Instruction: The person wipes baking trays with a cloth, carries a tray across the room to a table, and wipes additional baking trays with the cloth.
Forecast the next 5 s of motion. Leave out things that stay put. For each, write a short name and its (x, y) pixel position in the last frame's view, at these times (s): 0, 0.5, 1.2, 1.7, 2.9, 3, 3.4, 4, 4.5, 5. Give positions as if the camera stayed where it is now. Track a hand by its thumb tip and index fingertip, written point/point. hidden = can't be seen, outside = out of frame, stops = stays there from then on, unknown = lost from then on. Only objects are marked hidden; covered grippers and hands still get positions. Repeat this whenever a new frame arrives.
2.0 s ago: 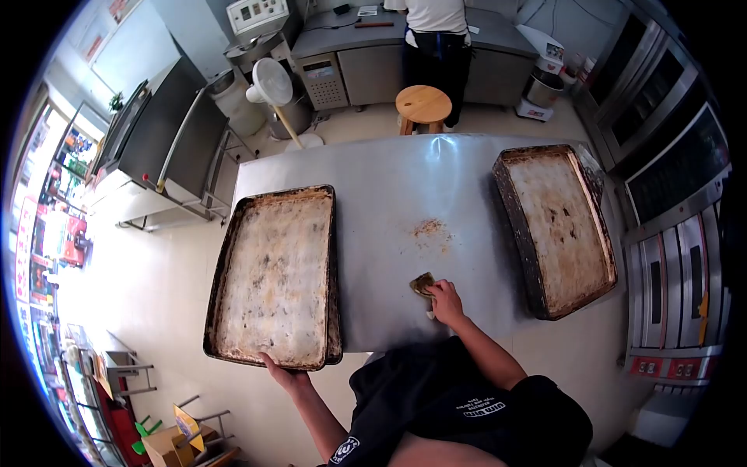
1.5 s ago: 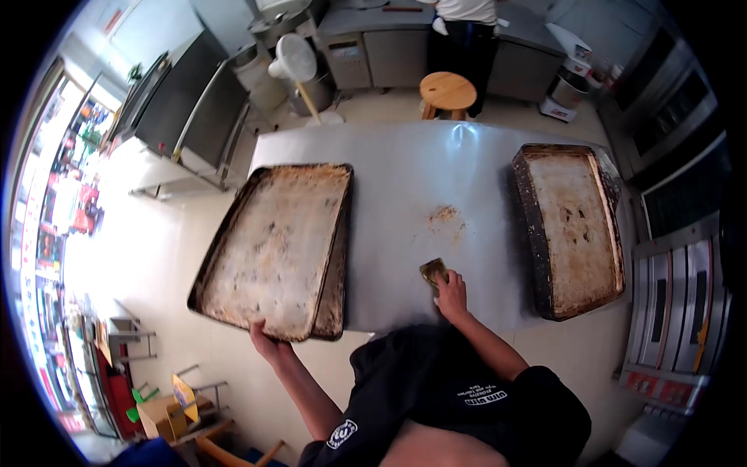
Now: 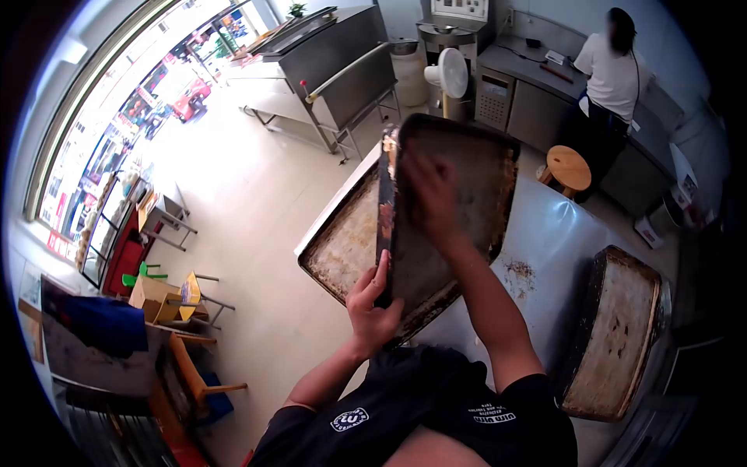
stained metal baking tray: (446, 216) (453, 228) (440, 202) (445, 210) (450, 223) (449, 229) (439, 231) (441, 222) stops
soiled green cloth: (407, 177) (403, 233) (399, 286) (372, 281) (389, 252) (414, 235) (418, 244) (472, 180) (407, 217) (390, 219)
left hand: (394, 299)/(387, 253) (406, 313)/(412, 277) (379, 249)/(370, 215) (383, 236)/(369, 208) (384, 240)/(370, 217) (388, 249)/(373, 222) (372, 252)/(357, 227) (368, 293)/(362, 252) (372, 293)/(363, 253) (371, 288)/(360, 246)
right hand: (414, 189)/(402, 160) (494, 194)/(500, 169) (420, 295)/(404, 285) (383, 308)/(377, 305) (404, 279)/(384, 268) (427, 262)/(415, 248) (436, 273)/(422, 260) (481, 189)/(471, 166) (430, 251)/(419, 234) (415, 255)/(395, 236)

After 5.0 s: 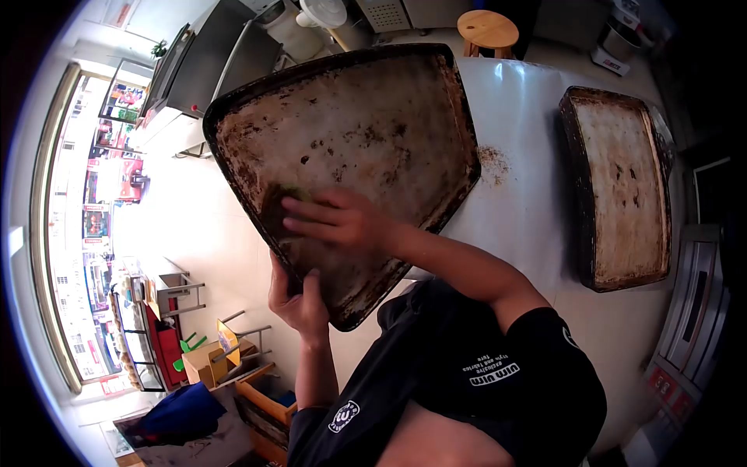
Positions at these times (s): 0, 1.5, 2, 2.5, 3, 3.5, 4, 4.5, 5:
stained metal baking tray: (347, 167) (320, 174) (340, 169) (338, 172) (337, 165) (338, 167) (327, 155) (312, 147) (381, 163)
soiled green cloth: (280, 208) (453, 174) (442, 91) (435, 178) (431, 209) (475, 208) (450, 250) stops
left hand: (311, 274)/(278, 244) (307, 292)/(283, 268) (314, 296)/(296, 273) (306, 293)/(277, 267) (301, 289)/(273, 263) (304, 291)/(269, 269) (314, 316)/(250, 297) (292, 308)/(223, 291) (239, 257)/(217, 224)
right hand: (328, 222)/(293, 220) (458, 170)/(453, 165) (447, 113)/(447, 98) (442, 186)/(433, 177) (438, 211)/(427, 210) (482, 224)/(476, 209) (419, 129)/(439, 121) (394, 138)/(421, 128) (475, 254)/(466, 250)

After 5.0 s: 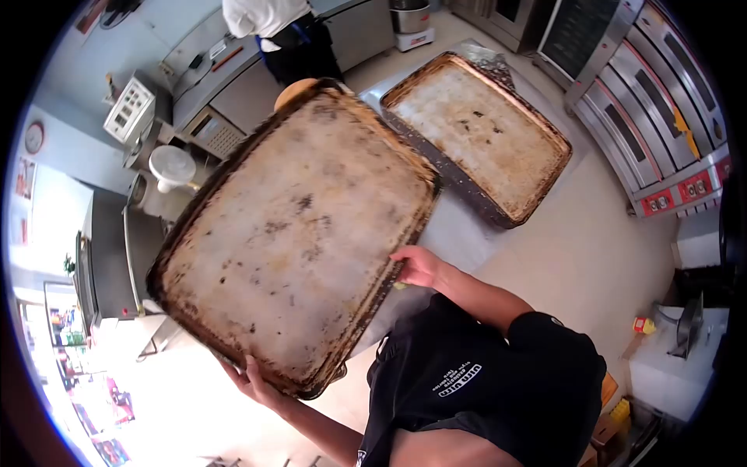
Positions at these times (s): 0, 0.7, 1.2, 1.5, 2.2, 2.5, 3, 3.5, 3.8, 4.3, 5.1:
stained metal baking tray: (294, 239) (470, 146) (466, 134) (466, 134) (466, 134) (474, 134) (470, 140) stops
stained metal baking tray: (261, 324) (261, 324) (261, 324) (262, 321) (259, 324) (258, 325) (256, 330) (231, 359) (227, 359) (227, 368) (242, 350)
soiled green cloth: (399, 284) (399, 284) (399, 284) (380, 269) (390, 268) (390, 268) (390, 268) (378, 257) (252, 365) (217, 326) (298, 417)
left hand: (247, 358)/(218, 351) (312, 328)/(292, 313) (310, 383)/(321, 396) (314, 377)/(317, 376) (275, 395)/(276, 392) (277, 395)/(278, 389) (279, 398)/(273, 395) (267, 416)/(240, 421) (266, 416)/(234, 417) (288, 433)/(250, 429) (238, 405)/(220, 404)
right hand: (394, 254)/(387, 256) (475, 182)/(452, 184) (389, 290)/(379, 272) (392, 288)/(381, 271) (421, 222)/(423, 195) (480, 183)/(483, 174) (450, 198)/(450, 184) (388, 269)/(376, 261) (283, 363)/(259, 367) (220, 318)/(199, 319) (320, 410)/(305, 424)

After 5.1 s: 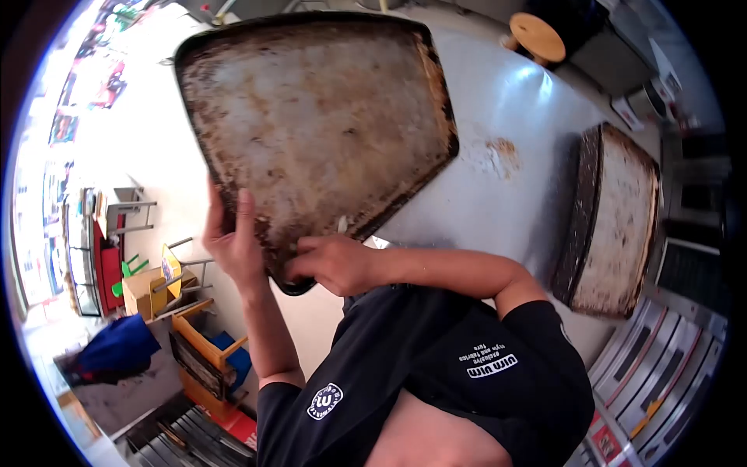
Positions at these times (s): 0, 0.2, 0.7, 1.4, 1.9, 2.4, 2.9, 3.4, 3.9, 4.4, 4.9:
stained metal baking tray: (315, 134) (318, 128) (331, 111) (332, 120) (332, 119) (336, 114) (333, 124) (332, 129) (347, 127) (338, 128) (352, 111)
soiled green cloth: (292, 259) (384, 180) (323, 219) (398, 177) (368, 198) (293, 240) (350, 180) (432, 159) (281, 192) (467, 156) (278, 193)
left hand: (246, 192)/(221, 169) (251, 198)/(220, 172) (261, 190)/(224, 154) (263, 192)/(231, 155) (266, 191)/(232, 153) (264, 188)/(231, 151) (260, 186)/(228, 152) (262, 178)/(233, 148) (264, 166)/(239, 143) (269, 198)/(233, 166) (260, 179)/(235, 150)
right hand: (321, 273)/(291, 274) (398, 184)/(381, 184) (344, 229)/(328, 233) (403, 184)/(395, 181) (372, 207)/(362, 204) (312, 261)/(303, 256) (383, 189)/(356, 185) (442, 164)/(432, 158) (295, 226)/(278, 215) (476, 158)/(468, 152) (310, 226)/(276, 225)

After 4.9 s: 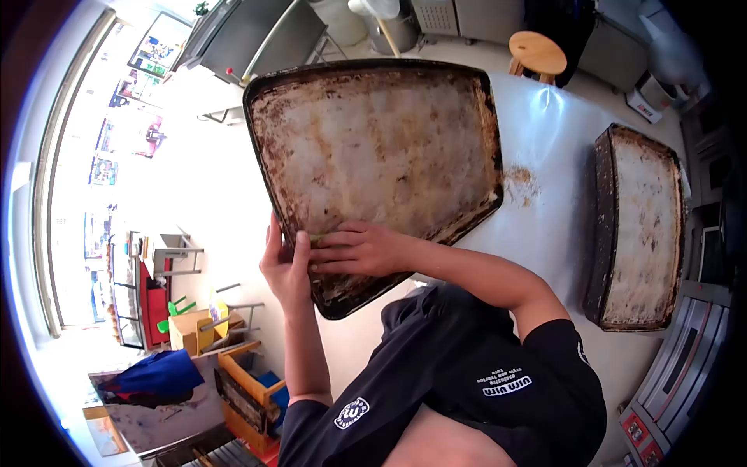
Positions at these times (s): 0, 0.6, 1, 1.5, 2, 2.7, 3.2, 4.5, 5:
stained metal baking tray: (373, 169) (343, 165) (347, 184) (336, 187) (330, 191) (330, 187) (338, 184) (339, 158) (307, 161)
soiled green cloth: (317, 243) (304, 92) (457, 95) (458, 144) (446, 169) (378, 189) (395, 201) hidden (495, 218)
left hand: (302, 233)/(280, 210) (296, 279)/(269, 246) (298, 300)/(279, 272) (291, 298)/(269, 275) (294, 300)/(276, 281) (290, 299)/(269, 279) (290, 295)/(265, 272) (311, 302)/(239, 288) (234, 300)/(197, 272)
right hand: (345, 268)/(317, 268) (337, 111)/(312, 95) (461, 103)/(456, 84) (460, 152)/(458, 138) (448, 169)/(444, 152) (393, 195)/(380, 167) (411, 211)/(403, 187) (474, 125)/(498, 122) (476, 158)/(457, 166)

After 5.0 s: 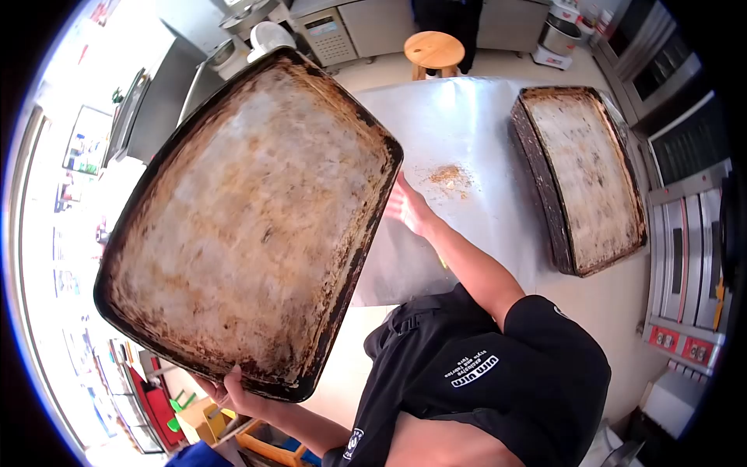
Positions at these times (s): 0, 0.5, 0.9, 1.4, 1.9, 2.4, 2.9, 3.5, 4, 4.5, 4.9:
stained metal baking tray: (251, 228) (306, 223) (279, 233) (257, 242) (253, 249) (254, 243) (252, 242) (249, 244) (209, 211) (211, 185) (303, 146)
left hand: (230, 373)/(188, 357) (228, 339)/(213, 313) (234, 351)/(205, 328) (239, 355)/(210, 340) (240, 360)/(225, 350) (240, 356)/(222, 349) (240, 359)/(218, 348) (238, 358)/(215, 347) (241, 374)/(201, 359) (216, 355)/(166, 345) (197, 348)/(155, 301)
right hand: (402, 172)/(388, 185) (413, 248)/(401, 247) (415, 237)/(399, 243) (393, 153)/(373, 126) (386, 197)/(365, 171) (387, 195)/(389, 188) (372, 221)/(368, 191) (393, 190)/(396, 190) (373, 132)/(402, 128) (412, 186)/(406, 198) (469, 217)/(425, 209)

